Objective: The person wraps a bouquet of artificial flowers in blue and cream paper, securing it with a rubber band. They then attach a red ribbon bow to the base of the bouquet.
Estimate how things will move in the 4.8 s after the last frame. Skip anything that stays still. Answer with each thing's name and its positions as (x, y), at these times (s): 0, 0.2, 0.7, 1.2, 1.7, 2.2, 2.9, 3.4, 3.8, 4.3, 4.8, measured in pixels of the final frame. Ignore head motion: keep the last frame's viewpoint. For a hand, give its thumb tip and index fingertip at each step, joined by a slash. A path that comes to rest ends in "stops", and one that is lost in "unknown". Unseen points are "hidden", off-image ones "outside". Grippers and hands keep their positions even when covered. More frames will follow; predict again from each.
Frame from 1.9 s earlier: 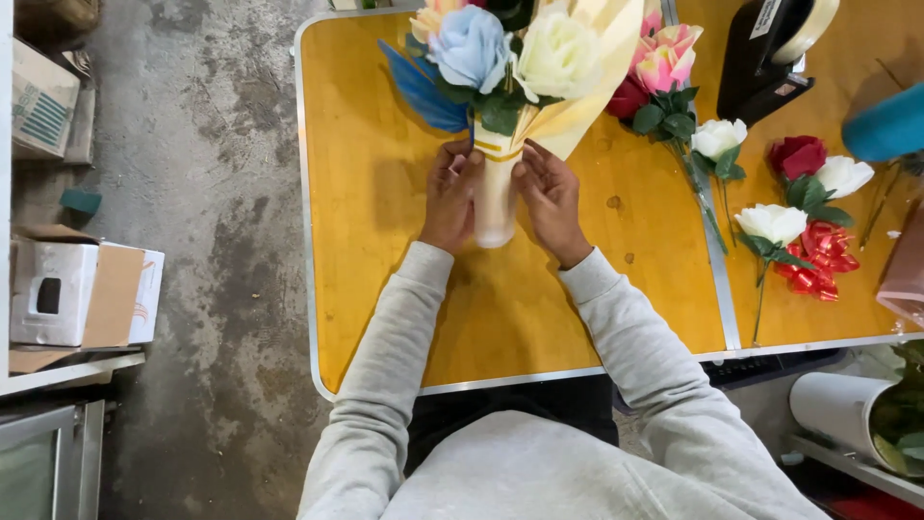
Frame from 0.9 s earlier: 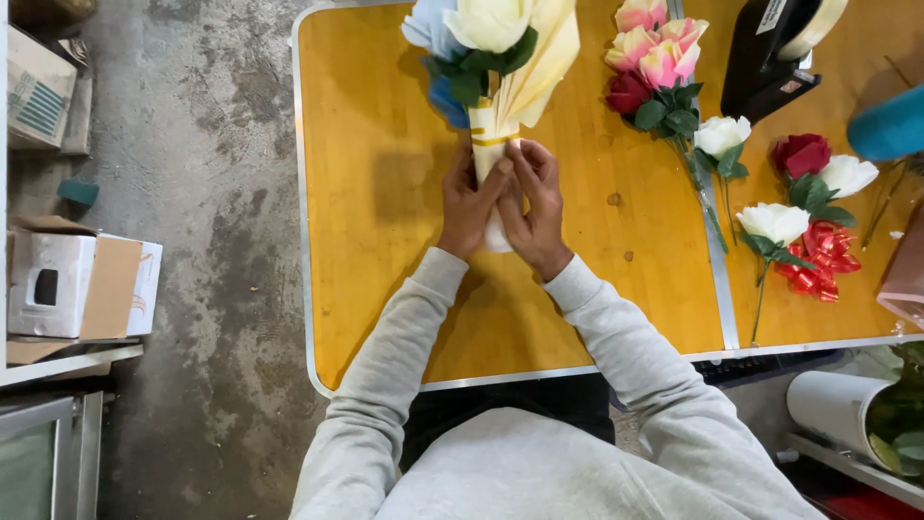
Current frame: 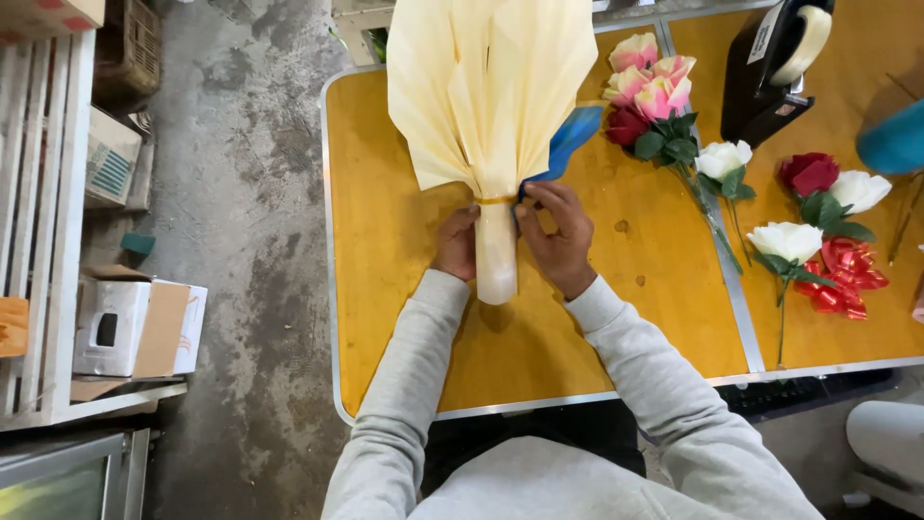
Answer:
flower bouquet wrapped in cream and blue paper: (494, 130) (487, 129) (488, 127) (496, 128) (524, 133) (520, 132) (515, 132) (514, 132) (535, 138) stops
left hand: (481, 206)/(501, 198) (482, 208)/(496, 209) (478, 203)/(498, 197) (490, 217)/(500, 195) (512, 226)/(510, 209) (508, 215)/(522, 203) (506, 221)/(507, 214) (498, 227)/(508, 199) (505, 230)/(519, 207) (503, 223)/(517, 204) (500, 229)/(497, 201)
right hand: (519, 204)/(529, 187) (508, 213)/(516, 198) (510, 215)/(515, 202) (536, 106)/(569, 76) (549, 108)/(583, 95) (551, 111)/(593, 74) (552, 114)/(536, 107) (554, 118)/(595, 58) (598, 107)/(593, 66) (583, 108)/(581, 85) (590, 98)/(615, 82)

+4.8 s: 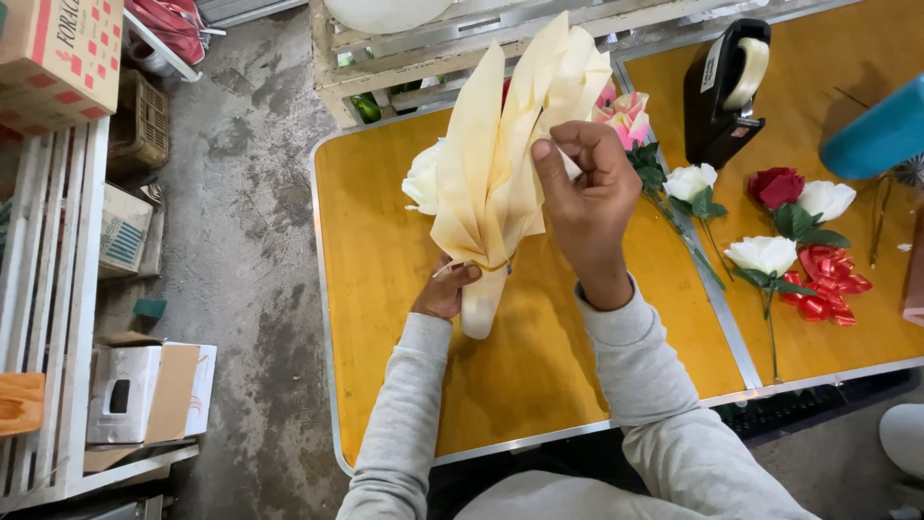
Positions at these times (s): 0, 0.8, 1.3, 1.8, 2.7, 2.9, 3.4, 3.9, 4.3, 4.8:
left hand: (484, 267)/(480, 240) (489, 265)/(501, 251) (486, 260)/(497, 238) (488, 261)/(496, 242) (487, 263)/(486, 236) (490, 265)/(488, 236) (481, 260)/(494, 241) (483, 271)/(493, 236) (478, 273)/(478, 246) (476, 274)/(491, 253)
right hand: (539, 146)/(559, 130) (520, 143)/(542, 143) (512, 150)/(515, 146) (517, 151)/(513, 142) (517, 151)/(520, 132) (515, 152)/(516, 128) (509, 150)/(506, 143) (520, 146)/(531, 113) (541, 136)/(551, 145) (520, 146)/(526, 149)

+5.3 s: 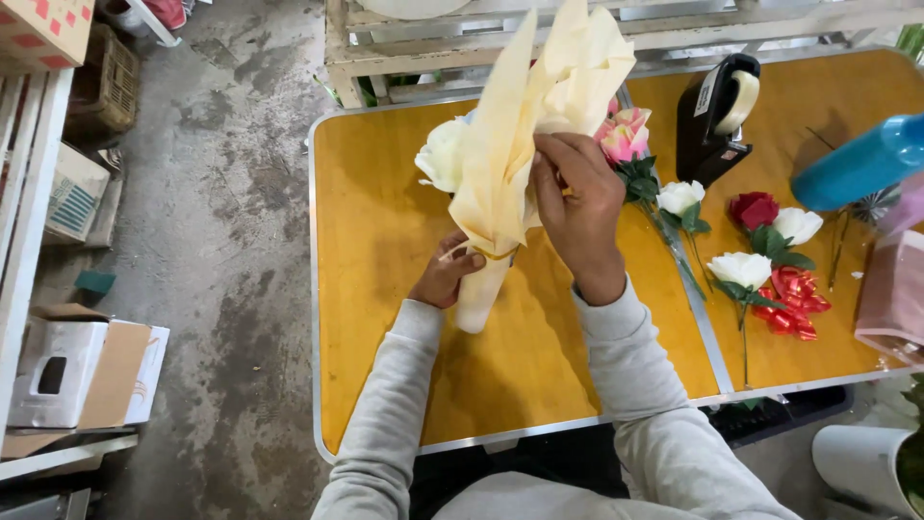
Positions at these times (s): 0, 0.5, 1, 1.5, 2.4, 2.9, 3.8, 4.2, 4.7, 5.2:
flower bouquet wrapped in cream and blue paper: (502, 168) (479, 145) (475, 151) (442, 161) (430, 202) (437, 203) (440, 204) (430, 197) stops
left hand: (494, 259)/(478, 225) (465, 223)/(421, 190) (436, 220)/(409, 193) (399, 203)/(375, 181) (379, 234)/(369, 192) (382, 237)/(373, 194) (384, 228)/(374, 193) stops
right hand: (534, 151)/(530, 133) (624, 126)/(565, 87) (574, 122)/(599, 105) (553, 148)/(580, 110) (528, 224)/(539, 216) (534, 219)/(538, 197) (535, 206)/(538, 203) (514, 234)/(519, 215) (529, 216)/(537, 209) (519, 230)/(528, 210)

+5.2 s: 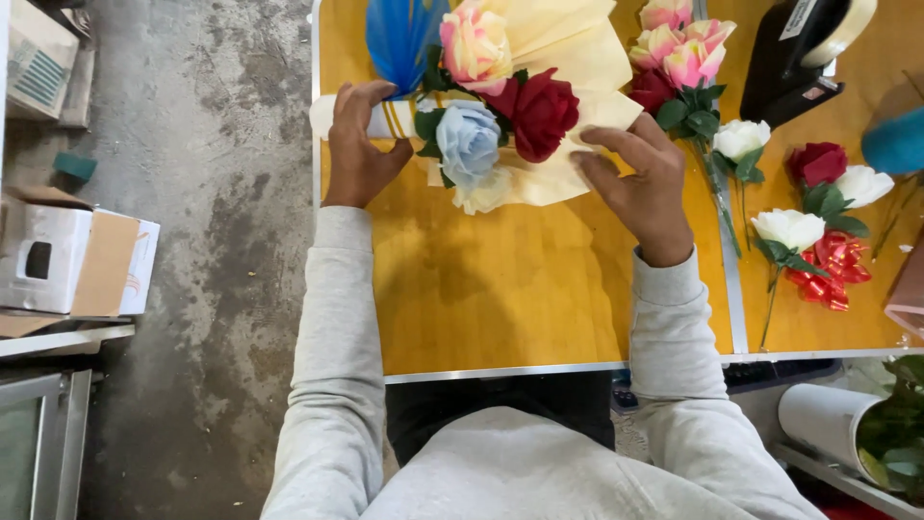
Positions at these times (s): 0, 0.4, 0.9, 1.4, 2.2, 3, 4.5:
flower bouquet wrapped in cream and blue paper: (465, 104) (503, 86) (489, 60) (517, 59) (498, 93) (490, 69) (494, 73)
red ribbon bow: (827, 269) (827, 269) (827, 269) (827, 269) (827, 269) (827, 269) (583, 85)
left hand: (404, 135)/(394, 88) (426, 125)/(405, 84) (505, 141)/(464, 126) (481, 146)/(487, 136) (502, 169)/(494, 167) (466, 142)/(494, 147) (465, 135)/(492, 132)
right hand: (570, 157)/(586, 133) (704, 123)/(711, 85) (502, 178)/(512, 138) (508, 170)/(544, 129) (488, 185)/(540, 140) (495, 179)/(524, 147) (587, 98)/(609, 90)

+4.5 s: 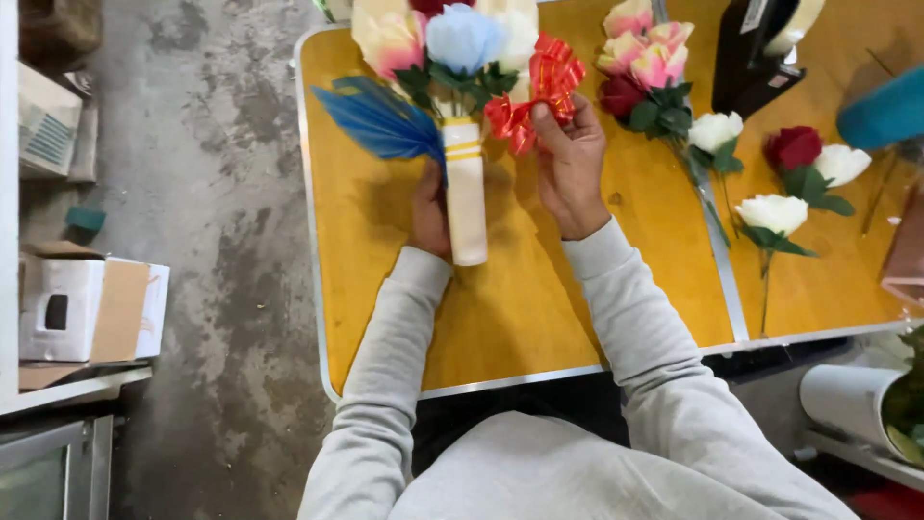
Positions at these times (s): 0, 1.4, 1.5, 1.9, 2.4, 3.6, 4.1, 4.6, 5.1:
flower bouquet wrapped in cream and blue paper: (453, 98) (476, 98) (477, 97) (481, 99) (467, 103) (471, 102) (476, 107) (481, 135) (476, 137)
red ribbon bow: (537, 98) (476, 156) (476, 154) (480, 151) (473, 155) (472, 151) (477, 156) (478, 175) (480, 173)
left hand: (434, 159)/(459, 152) (459, 158)/(471, 148) (445, 154)/(469, 148) (486, 181)/(477, 161) (474, 160)/(460, 155) (471, 162)/(474, 158) (480, 166)/(472, 156) (440, 172)/(431, 184) (464, 183)/(452, 180)
right hand: (540, 111)/(560, 101) (486, 161)/(509, 157) (485, 161)/(508, 158) (484, 158)/(507, 159) (525, 150)/(526, 126) (490, 158)/(497, 131) (488, 166)/(505, 129) (485, 186)/(499, 156) (502, 167)/(510, 162)

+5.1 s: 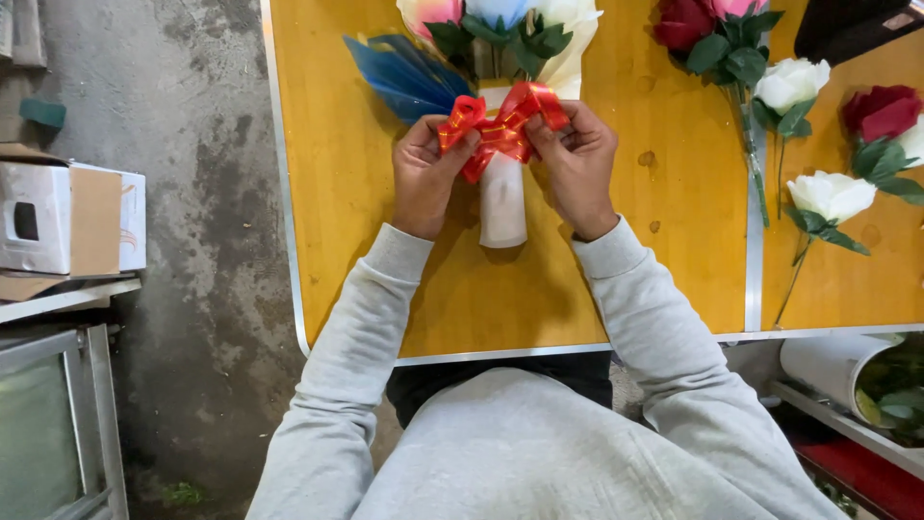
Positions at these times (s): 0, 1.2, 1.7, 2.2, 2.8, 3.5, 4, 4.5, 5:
flower bouquet wrapped in cream and blue paper: (498, 72) (489, 85) (592, 50) (588, 43) (594, 49) (587, 39) (538, 33) (494, 67) (496, 73)
red ribbon bow: (498, 130) (433, 100) (462, 150) (470, 150) (470, 150) (470, 150) (427, 130) (467, 119) (497, 134)
left hand: (476, 132)/(462, 125) (407, 100)/(404, 89) (437, 134)/(431, 122) (511, 157)/(494, 118) (497, 138)/(512, 109) (447, 114)/(437, 86) (407, 122)/(395, 119) (451, 123)/(417, 77) (473, 128)/(444, 98)
right hand: (526, 116)/(537, 111) (492, 152)/(521, 133) (618, 78)/(609, 58) (576, 93)/(607, 73) (583, 95)/(613, 79) (579, 98)/(604, 81) (537, 111)/(561, 93) (553, 122)/(535, 115) (521, 121)/(535, 91)

